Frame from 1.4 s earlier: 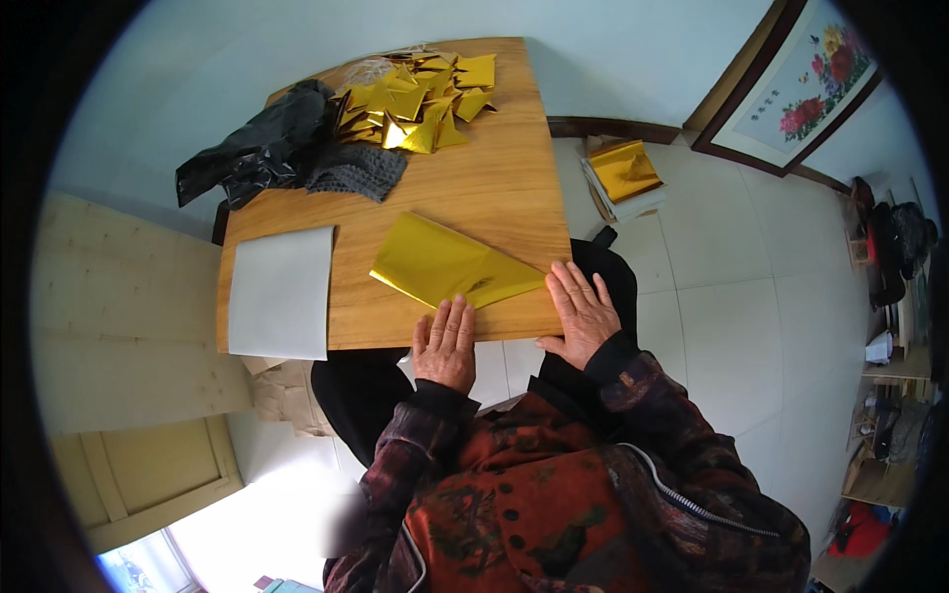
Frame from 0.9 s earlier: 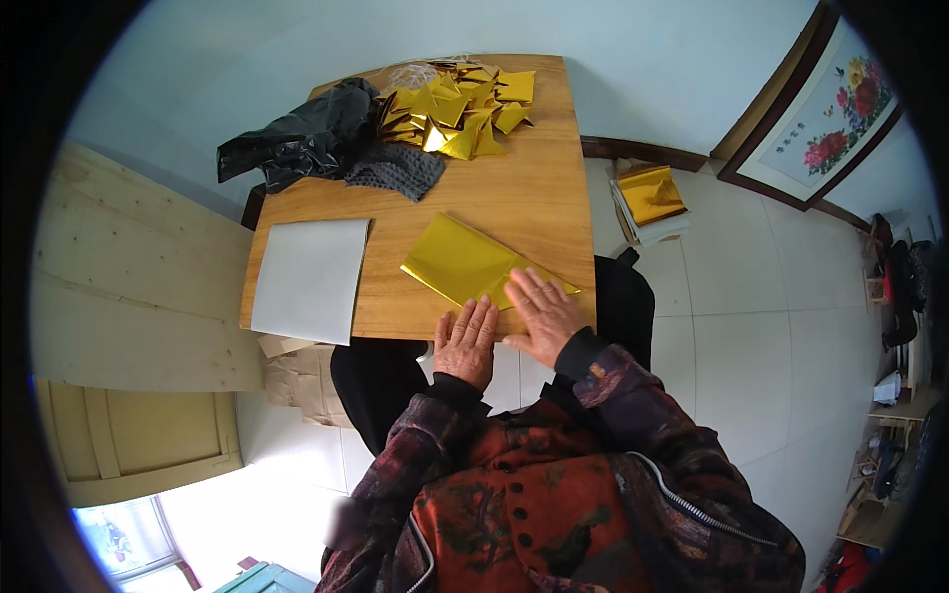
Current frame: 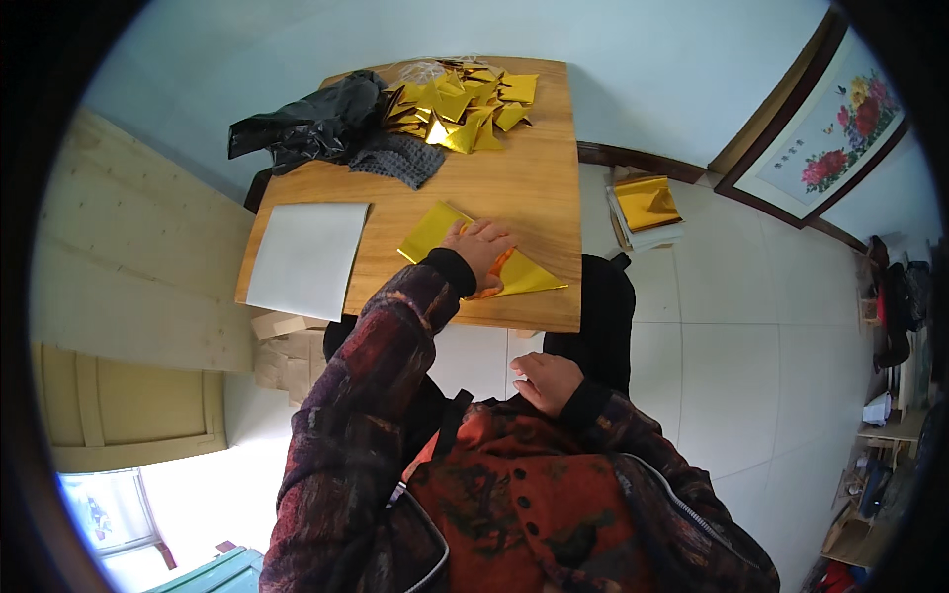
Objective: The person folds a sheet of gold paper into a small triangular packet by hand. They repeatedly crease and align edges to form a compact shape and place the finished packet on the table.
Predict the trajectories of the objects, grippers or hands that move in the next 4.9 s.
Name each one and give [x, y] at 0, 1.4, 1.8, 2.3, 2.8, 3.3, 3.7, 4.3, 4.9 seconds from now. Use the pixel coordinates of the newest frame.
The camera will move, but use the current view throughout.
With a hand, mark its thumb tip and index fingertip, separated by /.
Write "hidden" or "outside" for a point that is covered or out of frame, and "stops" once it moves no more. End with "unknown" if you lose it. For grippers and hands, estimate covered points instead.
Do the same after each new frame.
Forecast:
folded gold foil paper sheet: [477, 256] [502, 278] [503, 284] [508, 280] [507, 282] [503, 281] [502, 280] [499, 273] [496, 270]
left hand: [497, 284]/[511, 239] [458, 282]/[454, 255] [459, 279]/[454, 253] [470, 284]/[480, 259] [496, 336]/[508, 289] [505, 337]/[510, 302] [506, 336]/[511, 312] [503, 314]/[501, 310] [503, 305]/[498, 307]
right hand: [517, 385]/[516, 367] [476, 304]/[484, 253] [540, 274]/[550, 234] [553, 346]/[537, 304] [552, 336]/[539, 298] [545, 340]/[536, 302] [543, 335]/[538, 305] [548, 322]/[552, 295] [553, 304]/[553, 292]

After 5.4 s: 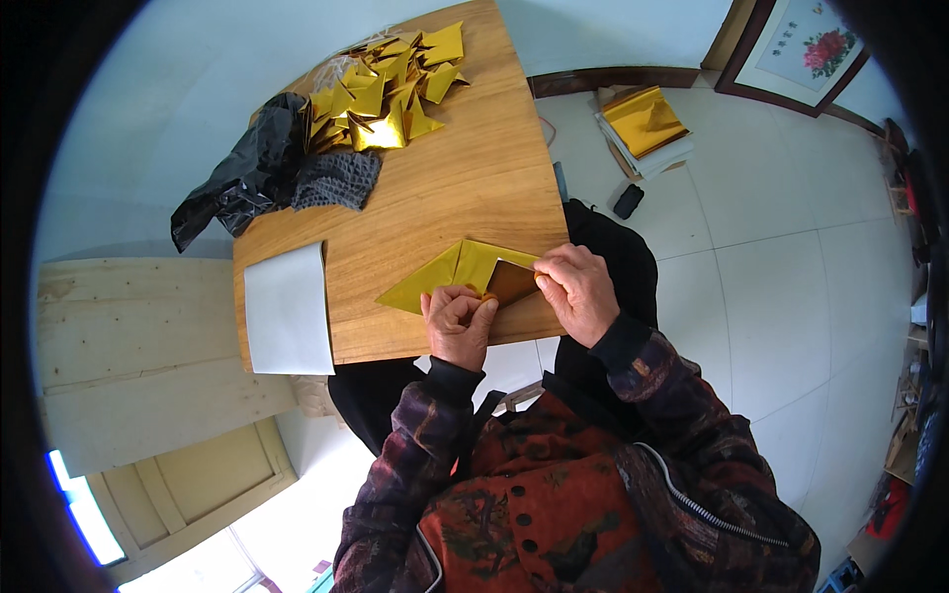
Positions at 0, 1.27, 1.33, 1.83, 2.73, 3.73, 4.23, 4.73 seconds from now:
left hand: [496, 304]/[486, 313] [494, 300]/[488, 306] [492, 302]/[485, 307] [485, 300]/[477, 306] [485, 296]/[475, 306] stops
right hand: [541, 277]/[542, 269] [538, 303]/[533, 286] [527, 323]/[518, 293] [509, 350]/[498, 298] [510, 349]/[502, 290] [506, 352]/[499, 289] [504, 356]/[500, 285] [498, 357]/[496, 283]

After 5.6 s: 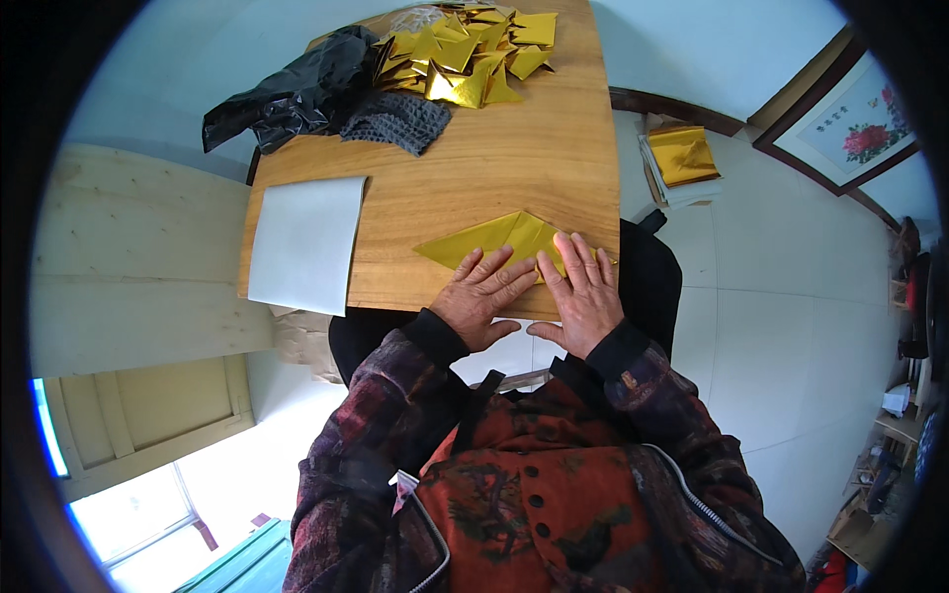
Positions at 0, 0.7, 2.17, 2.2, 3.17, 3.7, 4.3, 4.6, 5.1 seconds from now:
left hand: [513, 326]/[537, 276] [512, 325]/[533, 283] [519, 277]/[536, 250] [518, 277]/[536, 248] [513, 277]/[534, 242] [515, 273]/[535, 239] [511, 275]/[529, 240] [511, 279]/[530, 241] [482, 264]/[511, 236]
right hand: [533, 328]/[543, 256] [535, 315]/[548, 254] [540, 297]/[552, 245] [540, 298]/[552, 245] [566, 271]/[594, 223] [617, 256]/[624, 224] [525, 275]/[524, 240] [523, 278]/[533, 227] [508, 288]/[539, 219]

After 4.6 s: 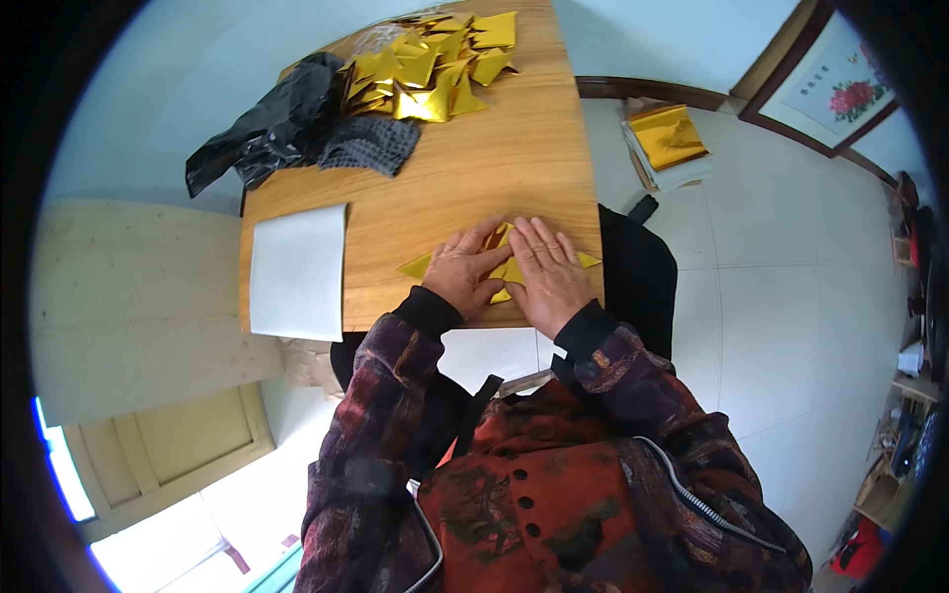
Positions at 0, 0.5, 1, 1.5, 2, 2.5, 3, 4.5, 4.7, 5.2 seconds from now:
folded gold foil paper sheet: [503, 261] [498, 258] [499, 252] [502, 253] [484, 252] [500, 277] stops
left hand: [499, 287]/[513, 247] [469, 275]/[494, 245] [465, 240]/[467, 211] [465, 240]/[457, 230] [462, 281]/[462, 274] [477, 315]/[482, 306] [479, 280]/[480, 269] [480, 267]/[481, 255] stops
right hand: [510, 284]/[514, 233] [497, 296]/[520, 224] [497, 296]/[521, 218] [519, 272]/[525, 213] [540, 251]/[541, 246] [538, 313]/[523, 272] [543, 321]/[521, 266] [535, 334]/[521, 265] stops

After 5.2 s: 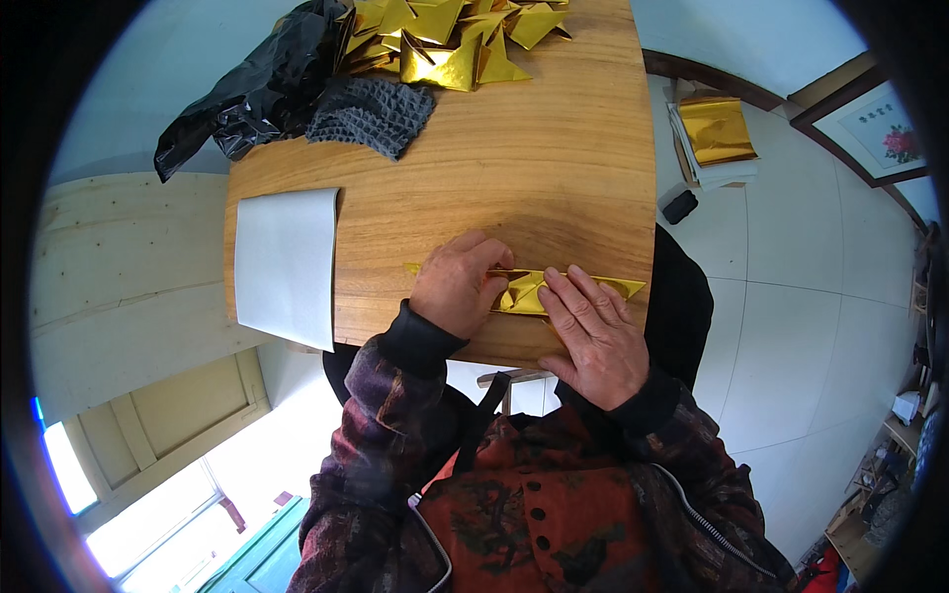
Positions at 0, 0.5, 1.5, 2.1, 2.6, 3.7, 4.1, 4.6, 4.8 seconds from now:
folded gold foil paper sheet: [523, 292] [519, 288] [529, 273] [528, 274] [535, 276] [531, 273] [519, 273] [525, 269] [529, 268]
left hand: [501, 281]/[503, 268] [476, 265]/[476, 253] [522, 308]/[513, 261] [541, 329]/[536, 276] [545, 347]/[552, 282] [549, 348]/[547, 283] [510, 309]/[474, 250] [517, 308]/[489, 252] [550, 327]/[519, 259]
right hand: [552, 365]/[545, 290] [550, 360]/[547, 287] [542, 332]/[549, 271] [547, 334]/[550, 273] [571, 306]/[568, 255] [542, 330]/[542, 266] [541, 331]/[540, 264] [534, 324]/[534, 261] [540, 319]/[541, 255]

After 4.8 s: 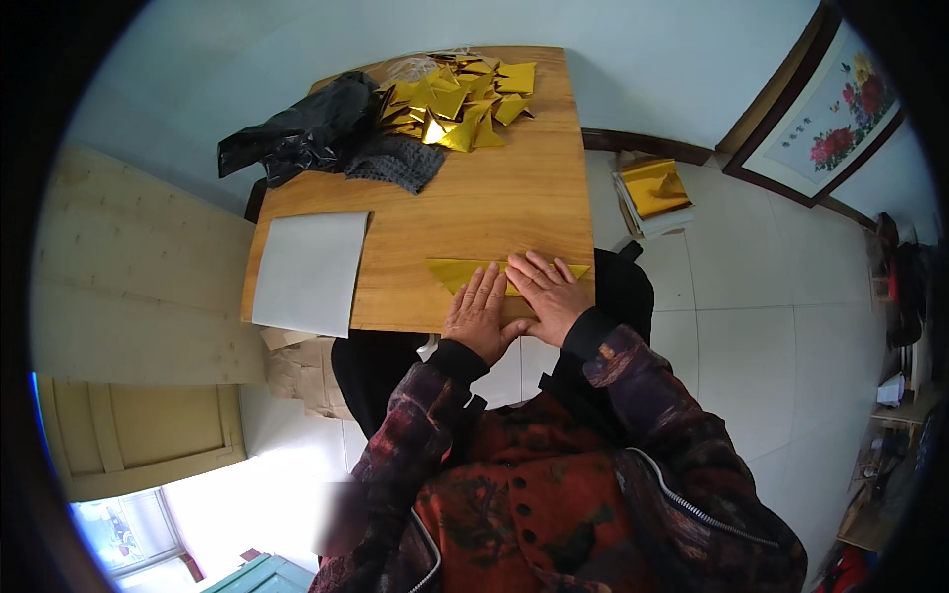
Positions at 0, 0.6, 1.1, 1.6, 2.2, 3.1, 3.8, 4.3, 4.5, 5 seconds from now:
left hand: [525, 323]/[499, 273] [497, 306]/[502, 274] [492, 311]/[503, 278] [503, 323]/[508, 286] [506, 327]/[509, 287] [486, 324]/[504, 281] [488, 323]/[509, 297] stops
right hand: [517, 320]/[516, 266] [536, 381]/[524, 334] [534, 338]/[514, 322] [543, 328]/[532, 322] [535, 317]/[544, 325] [527, 293]/[536, 289] [525, 294]/[533, 290] [524, 291]/[532, 291] [522, 291]/[532, 291] [506, 335]/[513, 282]

